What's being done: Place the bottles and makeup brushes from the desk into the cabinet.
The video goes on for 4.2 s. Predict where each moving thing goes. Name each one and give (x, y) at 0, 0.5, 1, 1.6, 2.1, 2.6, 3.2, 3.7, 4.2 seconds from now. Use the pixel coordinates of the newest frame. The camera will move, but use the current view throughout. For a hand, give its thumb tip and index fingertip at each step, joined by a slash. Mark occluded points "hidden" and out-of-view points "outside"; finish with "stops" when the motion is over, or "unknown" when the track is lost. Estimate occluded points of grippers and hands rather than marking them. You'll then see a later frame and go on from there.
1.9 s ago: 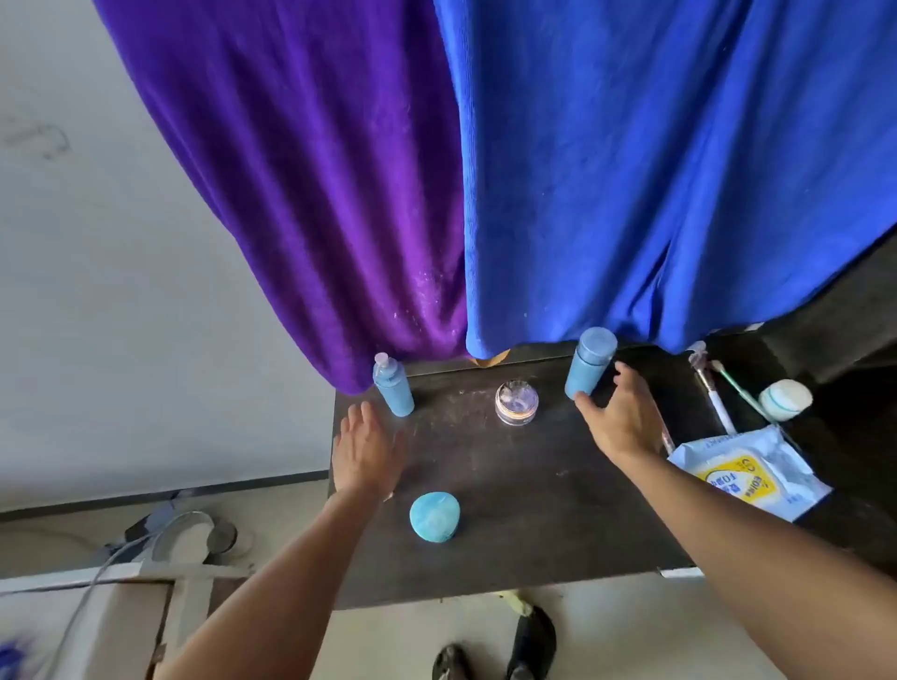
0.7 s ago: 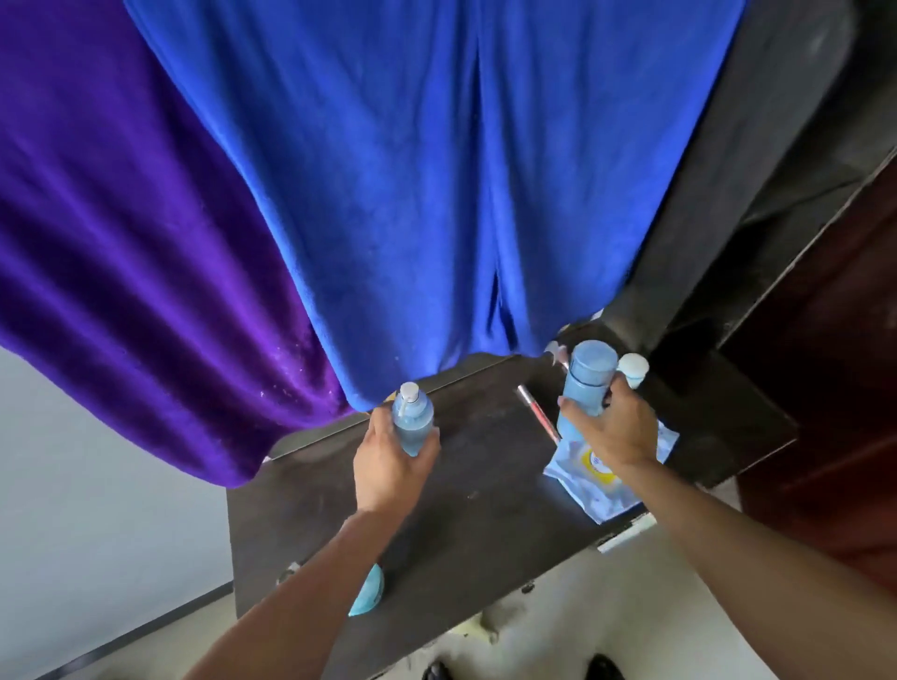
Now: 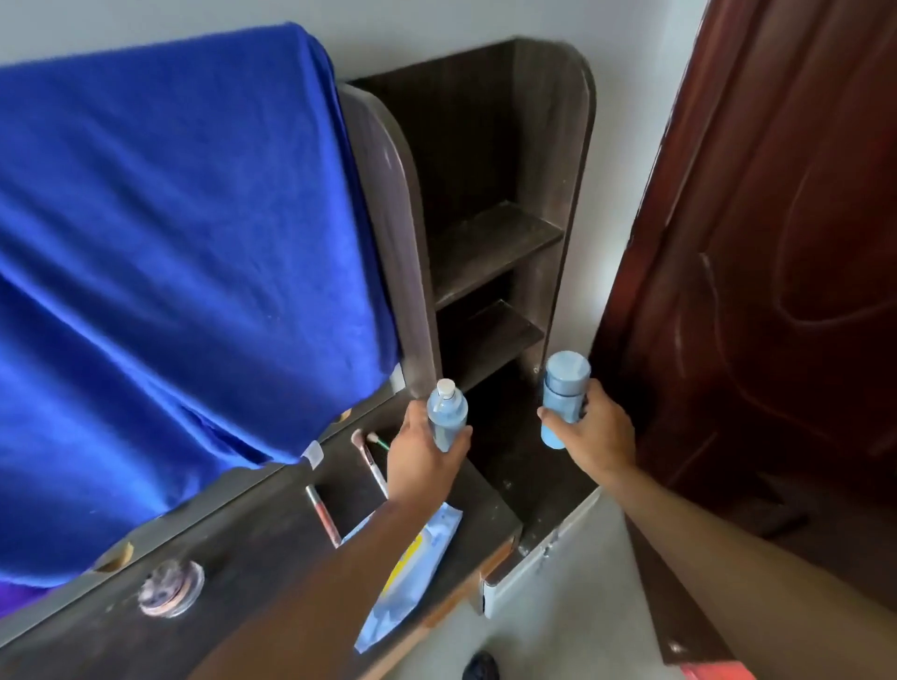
blue bottle with small white cap: (446, 415) (483, 336) (476, 313) stops
light blue bottle with wide cap: (563, 398) (537, 321) (510, 299) stops
red cosmetic stick with silver cap: (324, 516) (324, 516) (324, 516) (324, 516) (324, 516) (324, 516) (311, 501) (317, 491) (461, 411)
pair of makeup brushes: (376, 465) (376, 465) (376, 465) (376, 465) (376, 465) (376, 465) (359, 460) (353, 438) (512, 384)
left hand: (466, 423)/(437, 410) (501, 342)/(476, 334) (495, 316)/(465, 313) (492, 340)/(472, 332) (386, 484)/(382, 482) (304, 513)/(302, 525) (300, 517)/(293, 522) (304, 507)/(299, 516) (452, 437)/(449, 431)
right hand: (537, 414)/(567, 390) (519, 334)/(539, 317) (501, 307)/(518, 297) (517, 324)/(526, 310) (441, 428)/(445, 420) (358, 474)/(367, 439) (360, 459)/(363, 455) (351, 441)/(365, 443) (518, 387)/(527, 389)

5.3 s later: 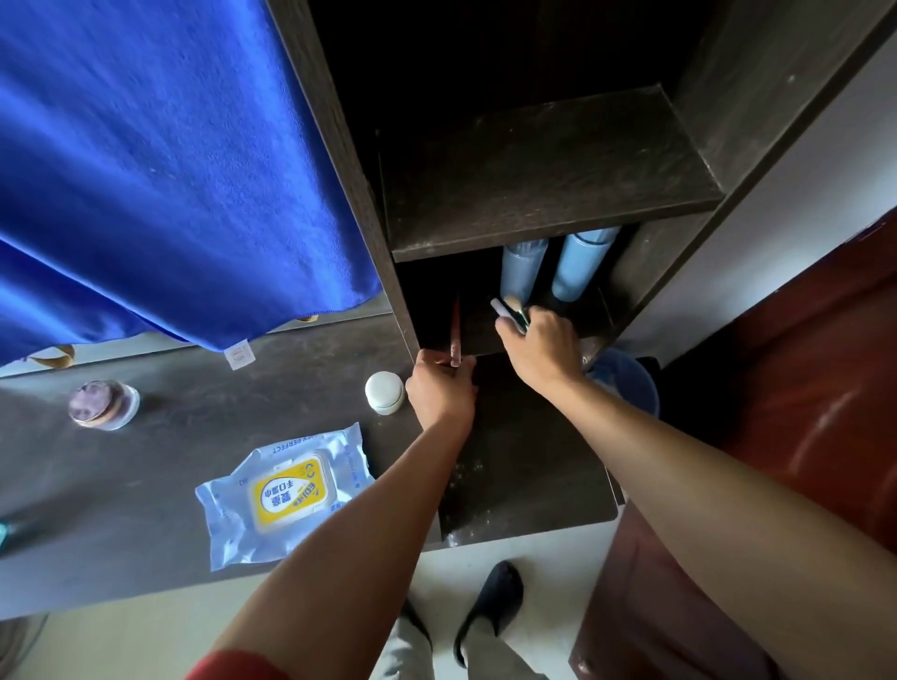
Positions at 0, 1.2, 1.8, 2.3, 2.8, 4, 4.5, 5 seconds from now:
red cosmetic stick with silver cap: (455, 334) (431, 356) stops
pair of makeup brushes: (512, 315) (469, 348) stops
teal jar: outside outside outside outside outside outside (179, 610) (545, 516)
small glass bottle with black cap: outside outside outside outside outside outside (48, 549) (363, 439)
left hand: (471, 356)/(456, 362) (403, 352)/(404, 351) (326, 410)/(328, 408) (91, 499)/(93, 499) outside outside (93, 549)/(100, 516) (422, 437)/(426, 373)
right hand: (505, 316)/(521, 330) (457, 323)/(466, 308) (441, 355)/(450, 338) (214, 453)/(226, 432) outside/(9, 460) outside (173, 612)/(236, 542) (493, 503)/(585, 435)

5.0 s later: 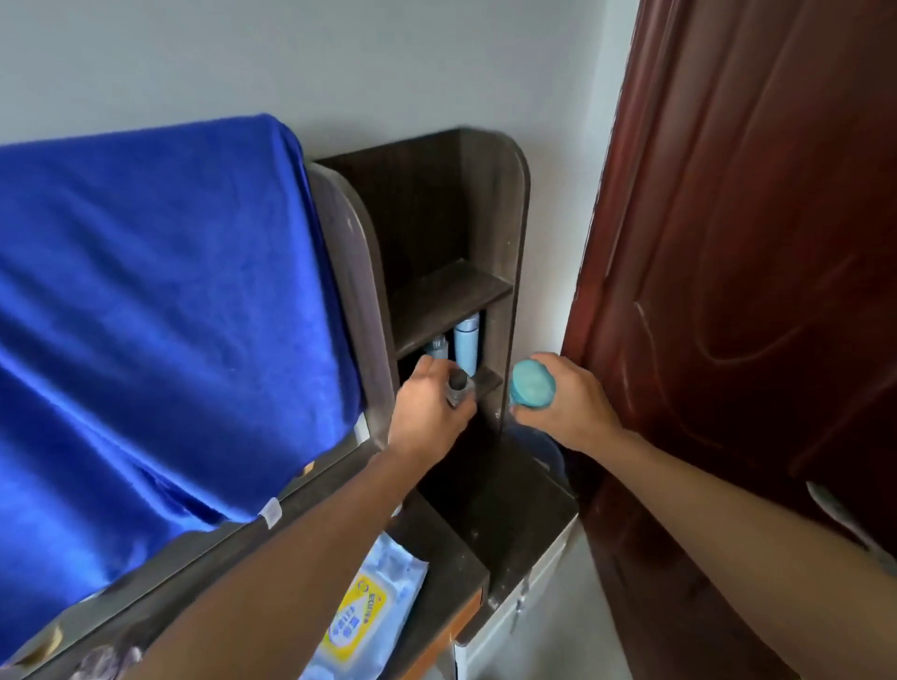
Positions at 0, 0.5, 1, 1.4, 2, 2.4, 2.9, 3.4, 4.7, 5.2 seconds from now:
teal jar: (531, 384) (482, 280) (448, 262) (451, 261) stops
small glass bottle with black cap: (458, 386) (447, 303) (434, 289) stops
rose-gold lidded glass jar: (106, 663) (106, 663) (106, 663) (106, 663) (106, 663) (106, 663) (106, 663) (162, 643) (371, 470) (457, 316)
white jar with blue band: (388, 497) (388, 497) (388, 497) (388, 497) (388, 497) (388, 497) (388, 497) (388, 497) (447, 434) (510, 305)
left hand: (473, 389)/(460, 366) (451, 299)/(440, 284) (440, 286)/(428, 271) (442, 291)/(430, 269) (292, 546)/(289, 532) outside outside/(83, 656) (169, 663)/(167, 626) (379, 496)/(379, 440) (468, 334)/(453, 287)
right hand: (511, 414)/(525, 365) (473, 303)/(480, 260) (446, 274)/(447, 235) (450, 271)/(448, 236) (360, 448)/(362, 431) (215, 603)/(211, 574) (206, 619)/(207, 599) (281, 577)/(289, 550) (436, 456)/(442, 409) (500, 318)/(509, 274)

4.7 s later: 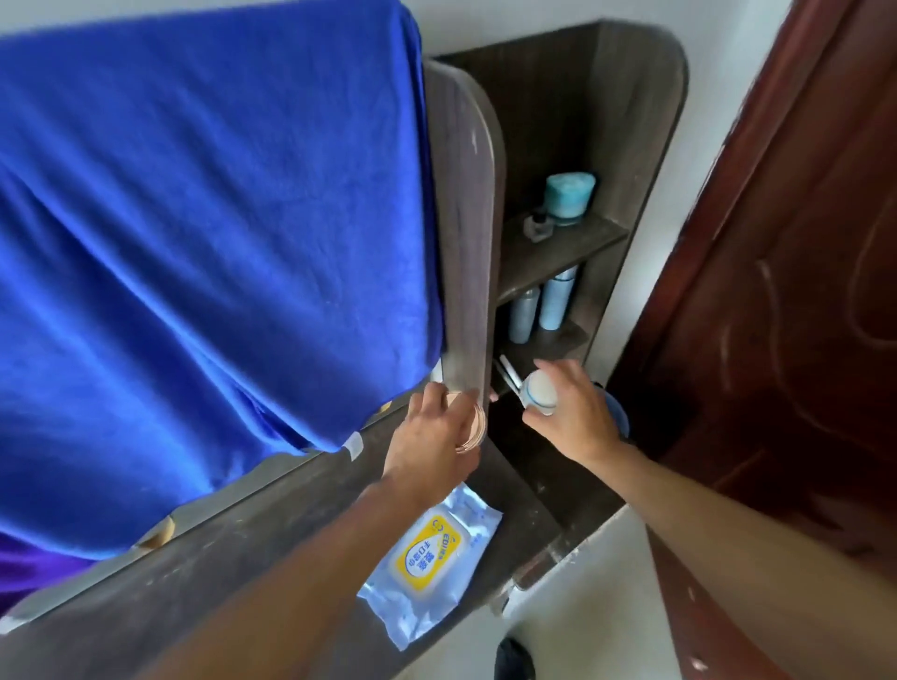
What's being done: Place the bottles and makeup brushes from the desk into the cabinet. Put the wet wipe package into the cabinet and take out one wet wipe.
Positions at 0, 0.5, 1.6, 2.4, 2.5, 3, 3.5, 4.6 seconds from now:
rose-gold lidded glass jar: (467, 422) (574, 262) (523, 241) (523, 241) (523, 241) (523, 241) hidden hidden
white jar with blue band: (540, 391) (632, 252) (570, 234) stops
blue wet wipe package: (430, 557) (430, 557) (430, 557) (425, 567) (429, 567) (541, 415) (587, 190) (532, 218)
left hand: (474, 450)/(476, 392) (584, 284)/(571, 228) (518, 356)/(512, 352) (381, 591)/(352, 574) (384, 584)/(360, 556) (490, 417)/(493, 394) (582, 216)/(562, 163) (553, 224)/(498, 188)
right hand: (529, 413)/(539, 364) (620, 269)/(638, 217) (565, 285)/(561, 270) (433, 523)/(440, 480) (432, 523)/(439, 483) (564, 368)/(572, 346) (627, 139)/(632, 134) (528, 208)/(519, 186)

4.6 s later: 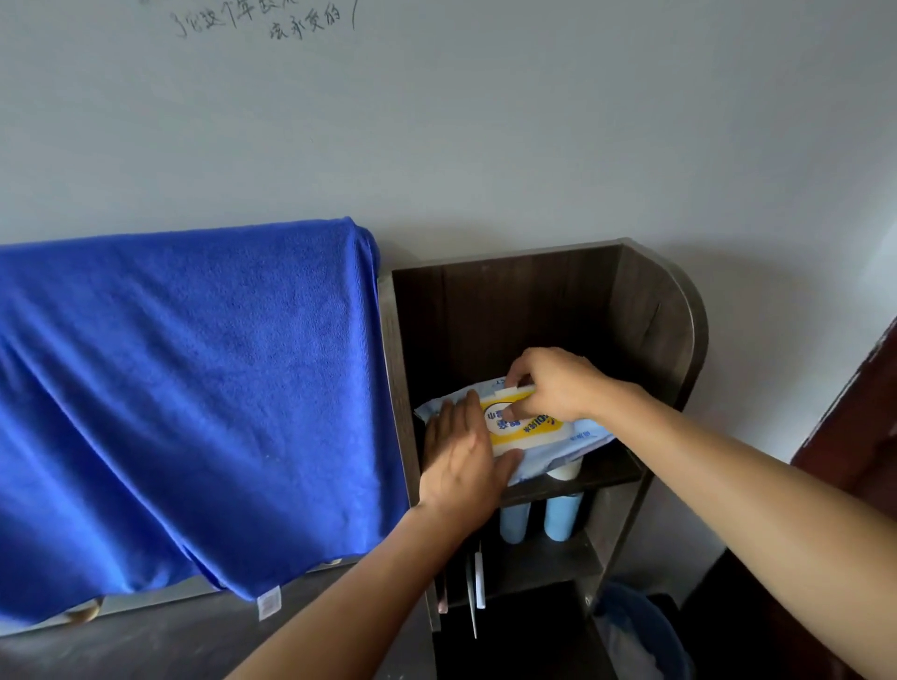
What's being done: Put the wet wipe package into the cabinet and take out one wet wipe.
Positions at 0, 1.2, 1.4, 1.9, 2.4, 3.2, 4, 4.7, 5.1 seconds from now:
blue wet wipe package: (516, 422) (522, 425) (525, 423) (522, 428) (520, 425) (530, 421) stops
white wet wipe: hidden hidden hidden hidden hidden hidden (542, 436) (556, 379) (552, 372)
left hand: (520, 445)/(471, 386) (514, 442)/(496, 427) (521, 455)/(491, 407) (523, 459)/(490, 405) (523, 459)/(491, 410) (523, 417)/(501, 399) (509, 428)/(514, 420) (536, 440)/(512, 424) (541, 413)/(526, 409)
right hand: (501, 415)/(508, 383) (511, 429)/(530, 383) (552, 393)/(535, 351) (530, 410)/(529, 413) (535, 406)/(542, 409) (550, 369)/(546, 378) (538, 412)/(538, 411) (589, 314)/(579, 318) (573, 315)/(559, 319)

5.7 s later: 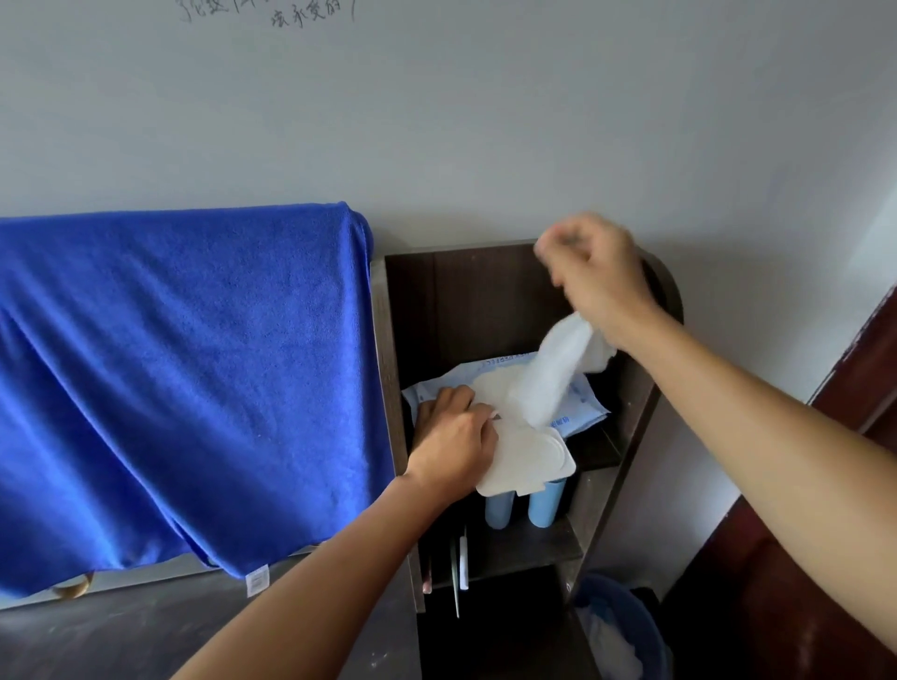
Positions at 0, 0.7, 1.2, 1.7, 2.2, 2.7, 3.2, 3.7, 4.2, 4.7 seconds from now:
white wet wipe: (559, 363) (588, 445) (596, 456) (598, 461) (600, 465) (614, 464) (599, 469) (599, 476) (598, 479) (583, 439)
left hand: (490, 419)/(486, 421) (479, 397)/(464, 389) (469, 387)/(459, 384) (483, 400)/(472, 376) (475, 375)/(472, 360) (470, 379)/(468, 378) (529, 510)/(497, 416) (491, 388)/(477, 374) (470, 399)/(462, 416) (491, 435)/(484, 416)
right hand: (544, 244)/(545, 242) (527, 393)/(503, 404) (516, 414)/(504, 404) (512, 380)/(511, 374) (511, 384)/(493, 384) (528, 394)/(528, 392) (531, 385)/(505, 388) (550, 373)/(523, 357) (531, 391)/(497, 379) (564, 325)/(545, 313)

